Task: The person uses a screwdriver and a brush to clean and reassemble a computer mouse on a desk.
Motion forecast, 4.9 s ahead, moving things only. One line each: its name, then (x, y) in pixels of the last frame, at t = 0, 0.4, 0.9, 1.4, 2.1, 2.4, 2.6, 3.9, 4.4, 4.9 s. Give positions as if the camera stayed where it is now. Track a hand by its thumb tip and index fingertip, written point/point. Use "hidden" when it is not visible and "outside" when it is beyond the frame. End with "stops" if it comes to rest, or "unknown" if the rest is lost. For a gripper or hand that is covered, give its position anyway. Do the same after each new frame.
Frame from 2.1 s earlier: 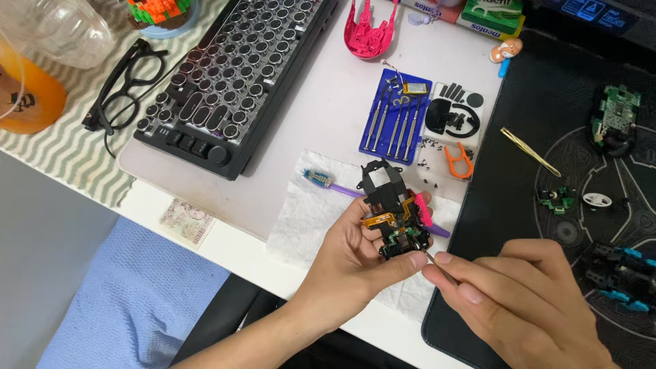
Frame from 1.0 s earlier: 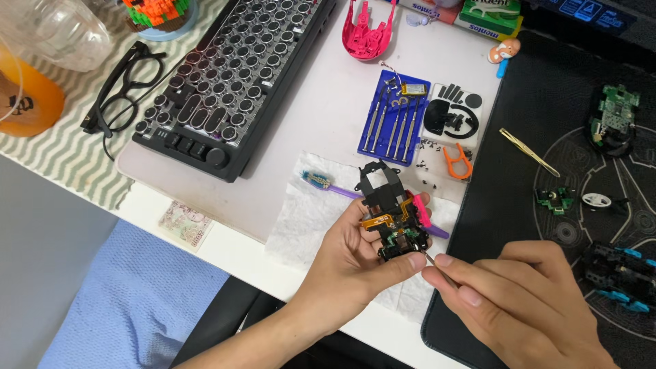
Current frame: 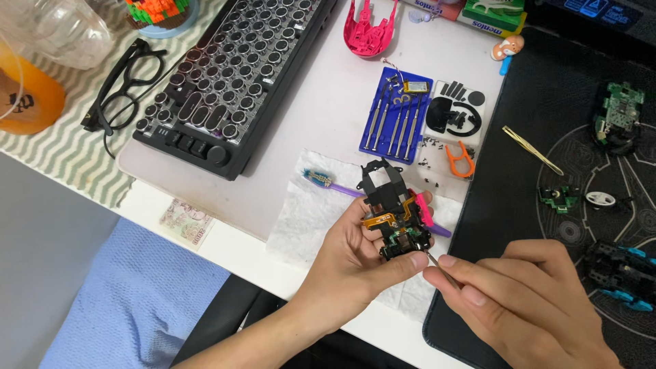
right hand: (420, 271)/(463, 275) (418, 271)/(465, 280) (417, 275)/(458, 277) (422, 281)/(452, 279) stops

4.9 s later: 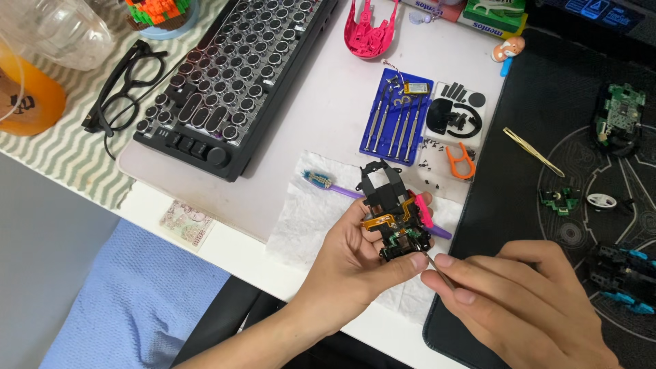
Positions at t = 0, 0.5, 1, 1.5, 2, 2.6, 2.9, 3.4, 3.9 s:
small metal precision screwdriver: (443, 275) (442, 277) (441, 280) (446, 280) (442, 268) (445, 269) (446, 269) (445, 264) (436, 260)
right hand: (419, 279)/(448, 279) (418, 277)/(451, 282) (416, 273)/(446, 276) (417, 268)/(454, 280) (414, 265)/(464, 291) (408, 275)/(479, 306) (405, 279)/(483, 308) (434, 264)/(454, 271) (438, 259)/(448, 281)

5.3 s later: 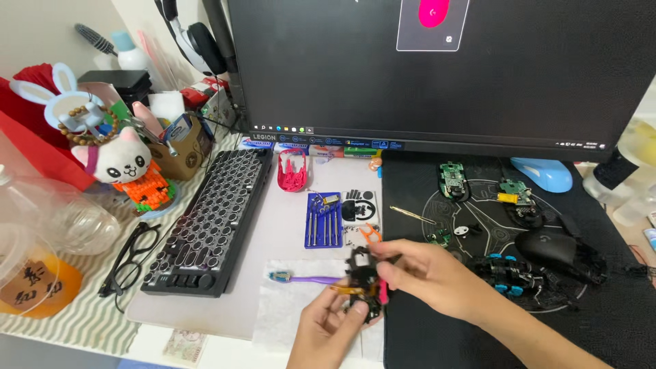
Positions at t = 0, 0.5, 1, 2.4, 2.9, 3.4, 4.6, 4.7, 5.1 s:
black mouse chassis with circuit board and pink side buttons: (365, 284) (353, 287) (338, 284) (342, 288) (356, 292) (339, 296) (276, 299) (277, 289) (299, 308)
purple toothbrush: (326, 280) (326, 280) (326, 280) (326, 280) (326, 280) (326, 280) (372, 258) (389, 262) (387, 293)
left hand: (365, 304)/(363, 271) (319, 269)/(361, 255) (314, 265)/(345, 253) (338, 255)/(361, 247) (341, 282)/(351, 264) (324, 271)/(360, 279) (275, 290)/(286, 279) (287, 296)/(282, 264) (302, 321)/(305, 280)
right hand: (382, 271)/(369, 249) (370, 306)/(364, 290) (392, 258)/(386, 256) (468, 222)/(473, 211) (424, 238)/(423, 231) (420, 256)/(413, 252) (375, 265)/(362, 265) (388, 276)/(376, 259) (382, 295)/(374, 289)

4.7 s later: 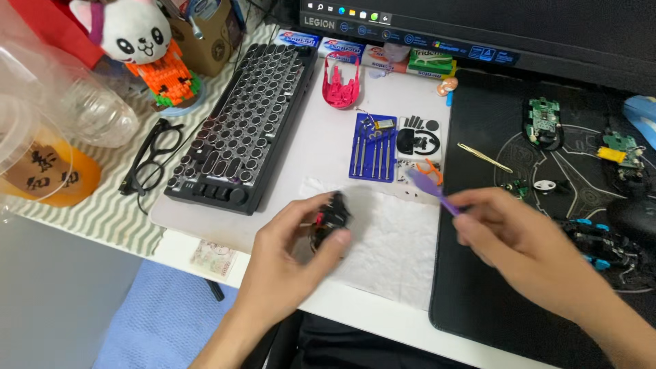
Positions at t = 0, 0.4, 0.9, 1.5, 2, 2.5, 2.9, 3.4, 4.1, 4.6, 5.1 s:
black mouse chassis with circuit board and pink side buttons: (330, 223) (359, 251) (359, 251) (368, 258) (361, 256) (356, 253) (342, 226) (370, 249) (374, 233) (377, 238) (372, 242)
purple toothbrush: (454, 210) (452, 246) (482, 237) (444, 251) (437, 245) (436, 247) (454, 258) (413, 282) (421, 263) (424, 257) (425, 267)
left hand: (344, 234)/(337, 194) (360, 266)/(371, 220) (369, 269)/(369, 223) (385, 275)/(381, 222) (373, 269)/(377, 224) (365, 267)/(367, 223) (376, 232)/(355, 193) (407, 253)/(367, 199) (371, 230)/(372, 184) (373, 233)/(367, 187) (358, 219)/(364, 194)
right hand: (463, 228)/(446, 206) (460, 252)/(449, 243) (484, 240)/(477, 231) (446, 252)/(439, 255) (437, 246)/(434, 245) (438, 250)/(434, 251) (462, 279)/(452, 245) (429, 291)/(407, 268) (440, 283)/(416, 253) (445, 276)/(419, 247) (443, 291)/(418, 258)

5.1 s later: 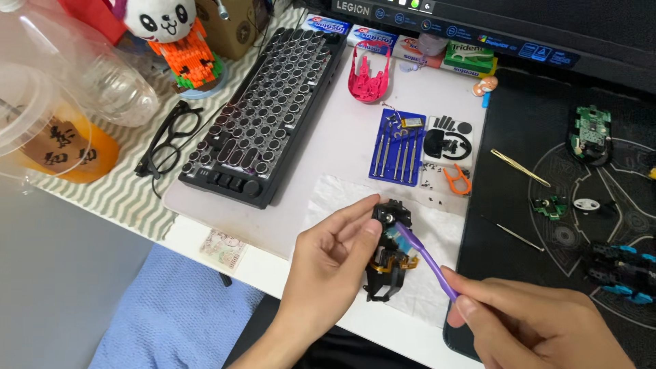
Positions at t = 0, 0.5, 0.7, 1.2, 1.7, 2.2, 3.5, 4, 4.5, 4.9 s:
black mouse chassis with circuit board and pink side buttons: (388, 251) (398, 251) (406, 249) (409, 264) (395, 252) (403, 258) (396, 277) (391, 266) (381, 259) (379, 262)
purple toothbrush: (443, 280) (489, 282) (495, 305) (454, 295) (505, 268) (478, 249) (444, 258) (453, 246) (457, 238) (451, 239)
left hand: (377, 225)/(384, 197) (392, 243)/(398, 206) (392, 247)/(401, 201) (414, 269)/(395, 236) (383, 255)/(383, 216) (385, 248)/(398, 207) (394, 266)/(422, 244) (385, 259)/(415, 237) (373, 258)/(409, 233) (367, 265)/(406, 235)
right hand: (461, 310)/(437, 271) (514, 303)/(490, 260) (519, 343)/(496, 281) (480, 321)/(458, 290) (527, 299)/(509, 263) (496, 255)/(470, 242) (450, 258)/(430, 259) (461, 249)/(439, 239) (470, 238)/(450, 233) (463, 241)/(444, 235)

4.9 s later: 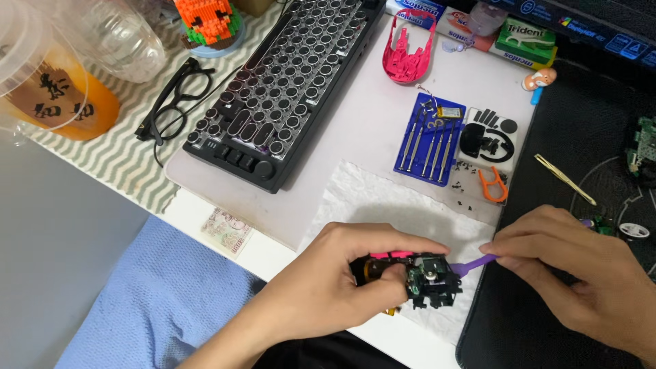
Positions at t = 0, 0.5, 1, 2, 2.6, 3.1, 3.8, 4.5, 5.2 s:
black mouse chassis with circuit board and pink side buttons: (410, 280) (413, 280) (409, 278) (425, 303) (413, 284) (421, 279) (418, 275) stops
purple toothbrush: (489, 257) (485, 264) (490, 258) (483, 286) (487, 267) (483, 263) (480, 259) stops
left hand: (395, 282)/(446, 253) (410, 272)/(451, 250) (398, 270)/(443, 251) (423, 291)/(452, 263) (413, 271)/(445, 252) (417, 263)/(448, 246) (408, 262)/(445, 238) stops
right hand: (502, 262)/(481, 250) (494, 269)/(470, 259) (510, 261)/(486, 248) (489, 287)/(471, 281) (497, 266)/(482, 257) (494, 267)/(473, 256) (490, 266)/(476, 252) (488, 263)/(474, 256) (490, 266)/(475, 257)

